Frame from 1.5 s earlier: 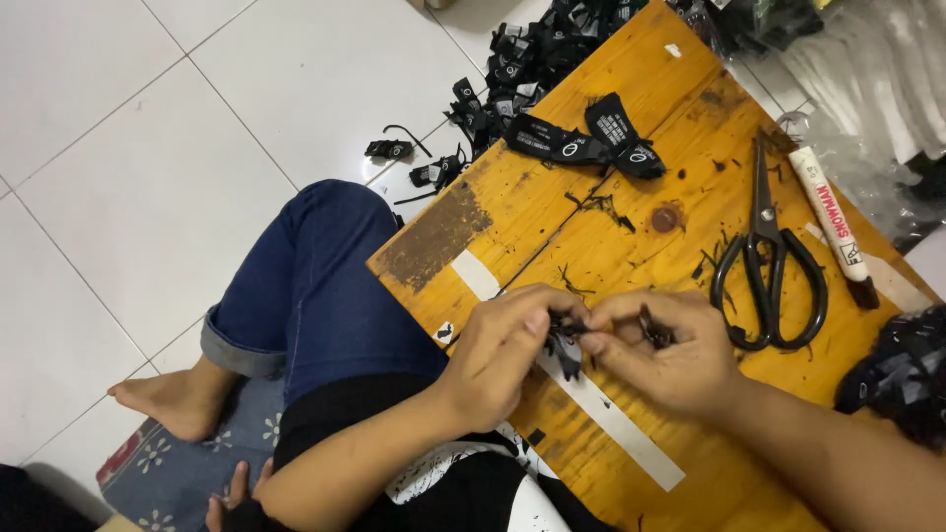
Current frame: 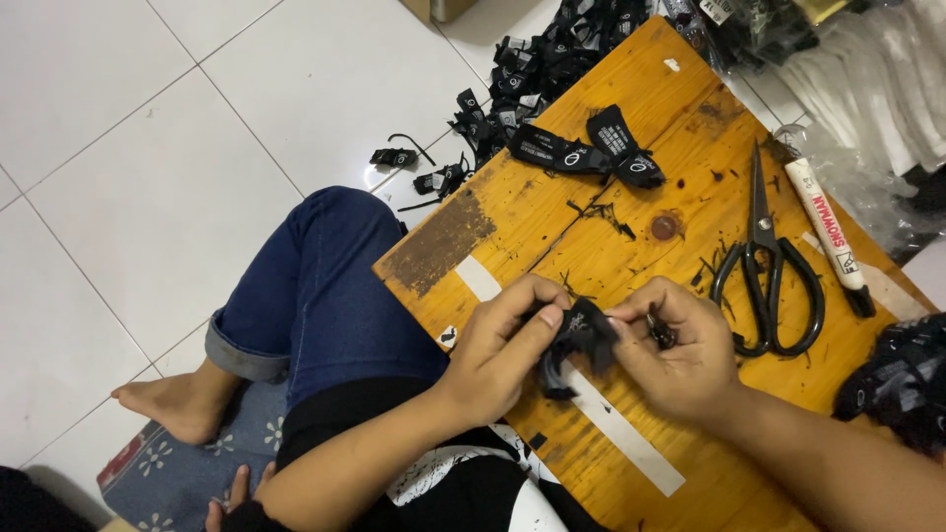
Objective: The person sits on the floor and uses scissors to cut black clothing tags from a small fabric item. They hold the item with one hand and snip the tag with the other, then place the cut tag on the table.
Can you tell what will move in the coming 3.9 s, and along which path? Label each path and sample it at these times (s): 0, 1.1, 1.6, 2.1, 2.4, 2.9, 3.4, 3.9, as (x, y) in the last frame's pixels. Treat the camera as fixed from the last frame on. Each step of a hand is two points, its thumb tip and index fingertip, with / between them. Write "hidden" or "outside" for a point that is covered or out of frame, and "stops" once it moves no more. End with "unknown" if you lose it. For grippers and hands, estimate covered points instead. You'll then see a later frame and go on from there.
bunch of black clothing tags: (576, 343) (570, 358) (568, 359) (561, 358) (553, 350) (565, 350) (589, 350) (581, 348)
small black thread snips: (659, 331) (657, 330) (657, 318) (667, 352) (655, 399) (651, 328) (666, 316) (669, 308)
left hand: (553, 307)/(571, 315) (591, 349)/(587, 355) (589, 348)/(592, 369) (552, 345)/(585, 338) (554, 328)/(566, 278) (576, 339)/(576, 301) (592, 356)/(597, 323) (568, 318)/(584, 309)
right hand: (598, 323)/(600, 321) (606, 340)/(606, 337) (604, 333)/(596, 329) (601, 367)/(600, 362) (589, 394)/(592, 392) (574, 341)/(575, 331) (610, 319)/(605, 317) (621, 329)/(619, 332)

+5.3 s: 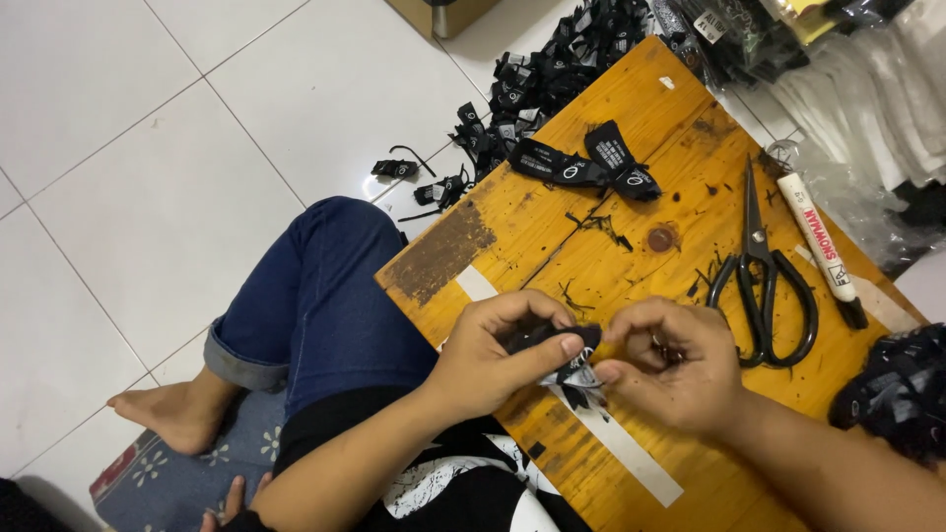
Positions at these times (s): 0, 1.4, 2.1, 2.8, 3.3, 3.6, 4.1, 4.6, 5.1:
small black thread snips: (667, 349) (678, 347) (666, 345) (669, 348) (673, 347) (671, 353) (654, 333) (605, 334) (597, 329)
left hand: (577, 345)/(570, 335) (581, 340)/(590, 347) (580, 348)/(597, 346) (591, 350)/(588, 342) (565, 319)/(584, 309) (592, 366)/(592, 339) (584, 356)/(595, 359) (575, 342)/(583, 350) (572, 332)/(584, 343)
right hand: (599, 369)/(609, 349) (603, 353)/(613, 333) (593, 349)/(596, 325) (597, 348)/(599, 316) (602, 347)/(608, 340) (599, 356)/(606, 346) (634, 350)/(602, 331) (614, 297)/(614, 376) (611, 299)/(629, 380)

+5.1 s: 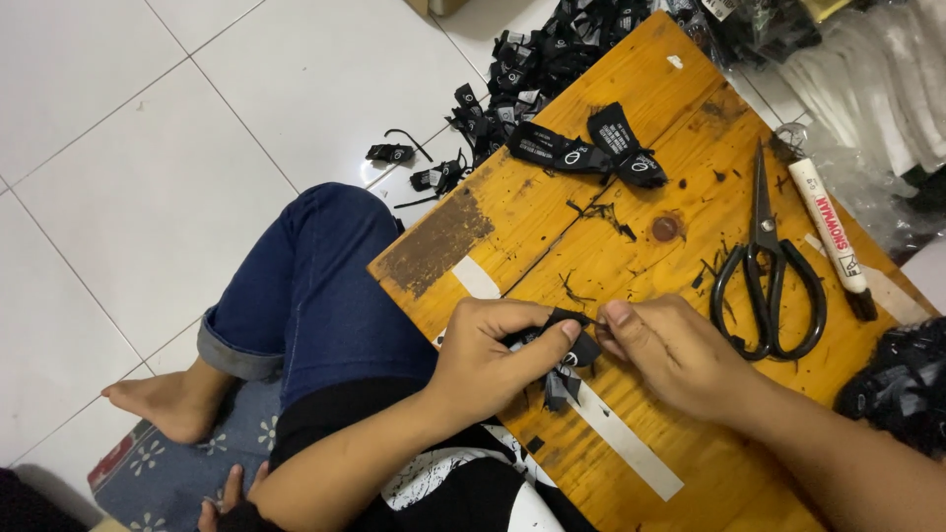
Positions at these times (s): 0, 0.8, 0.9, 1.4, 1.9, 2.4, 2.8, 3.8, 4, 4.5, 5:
bunch of black clothing tags: (563, 355) (559, 353) (559, 353) (562, 353) (565, 355) (570, 361) (569, 362) (572, 369) (572, 369) stops
left hand: (573, 329)/(585, 340) (573, 323)/(581, 339) (573, 323)/(584, 337) (576, 322)/(587, 336) (576, 329)/(583, 341) (582, 334)/(592, 347) (580, 339)/(590, 352) (590, 344)/(596, 360) (588, 345)/(591, 363) (596, 350)/(599, 368) (595, 351)/(599, 366)

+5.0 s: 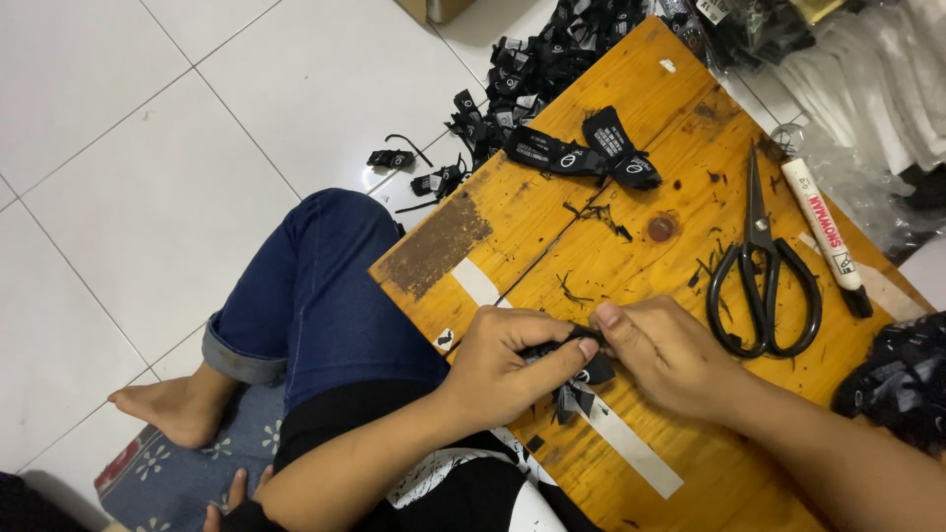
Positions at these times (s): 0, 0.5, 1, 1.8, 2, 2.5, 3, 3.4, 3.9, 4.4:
bunch of black clothing tags: (572, 371) (571, 367) (576, 349) (574, 359) (568, 360) (571, 359) (548, 365) stops
small black thread snips: (594, 331) (624, 310) (673, 328) (674, 324) (661, 329) (676, 335) (638, 321) (595, 333) (592, 336) (589, 338)
left hand: (589, 348)/(594, 362) (588, 341)/(595, 357) (555, 323)/(593, 303) (585, 379)/(584, 268) (590, 383)/(583, 266) (593, 382)/(602, 339) (574, 339)/(571, 353) (573, 345)/(562, 365) stops
right hand: (607, 297)/(634, 377) (648, 283)/(608, 351) (600, 341)/(601, 322) (607, 352)/(603, 318) (592, 350)/(591, 332) (599, 365)/(601, 351) (653, 301)/(594, 336) (610, 304)/(613, 377) (603, 307)/(620, 384) (602, 307)/(627, 383)

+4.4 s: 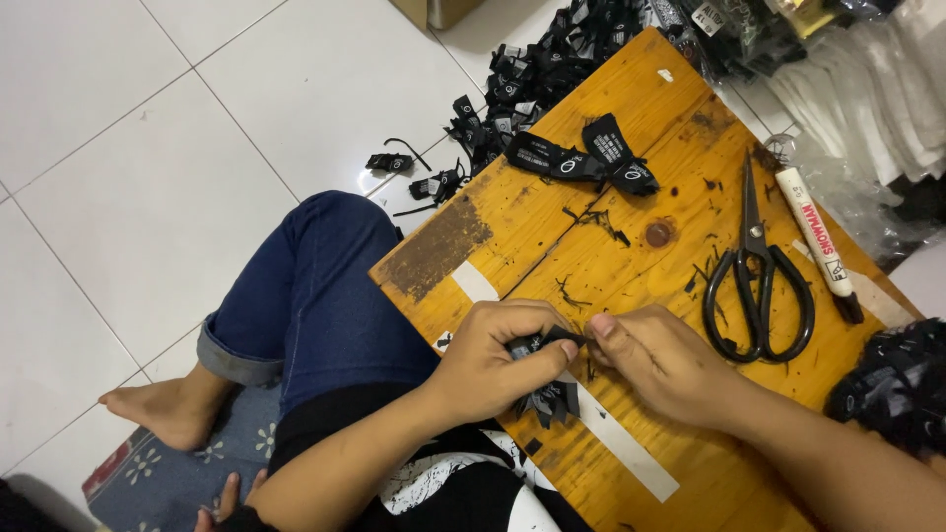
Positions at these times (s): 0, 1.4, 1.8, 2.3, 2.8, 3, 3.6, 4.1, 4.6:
left hand: (574, 349)/(561, 372) (584, 350)/(579, 375) (582, 349)/(573, 363) (577, 343)/(570, 362) (573, 344)/(568, 360) (575, 345)/(570, 362) (574, 347)/(569, 363) (575, 348)/(571, 364) (586, 353)/(581, 370)

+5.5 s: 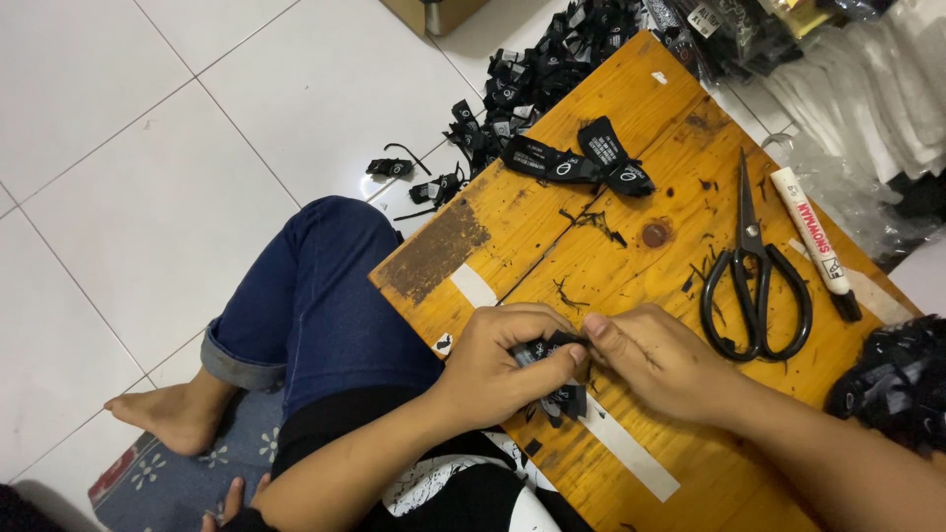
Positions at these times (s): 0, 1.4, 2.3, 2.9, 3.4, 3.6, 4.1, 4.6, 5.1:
small black thread snips: (587, 341) hidden hidden (594, 327) (648, 307) (643, 312) (649, 295) (644, 305) (680, 269)
left hand: (583, 353)/(578, 369) (584, 355)/(577, 374) (585, 354)/(576, 376) (582, 356)/(577, 373) (597, 351)/(593, 354) (600, 354)/(587, 355) (601, 354)/(592, 358) (602, 361)/(592, 363) (605, 362)/(596, 362)
right hand: (590, 308)/(632, 384) (587, 311)/(629, 386) (592, 313)/(632, 385) (599, 304)/(629, 379) (586, 345)/(575, 320) (584, 346)/(584, 346) (606, 305)/(592, 316) (588, 327)/(580, 327) (649, 265)/(625, 309)

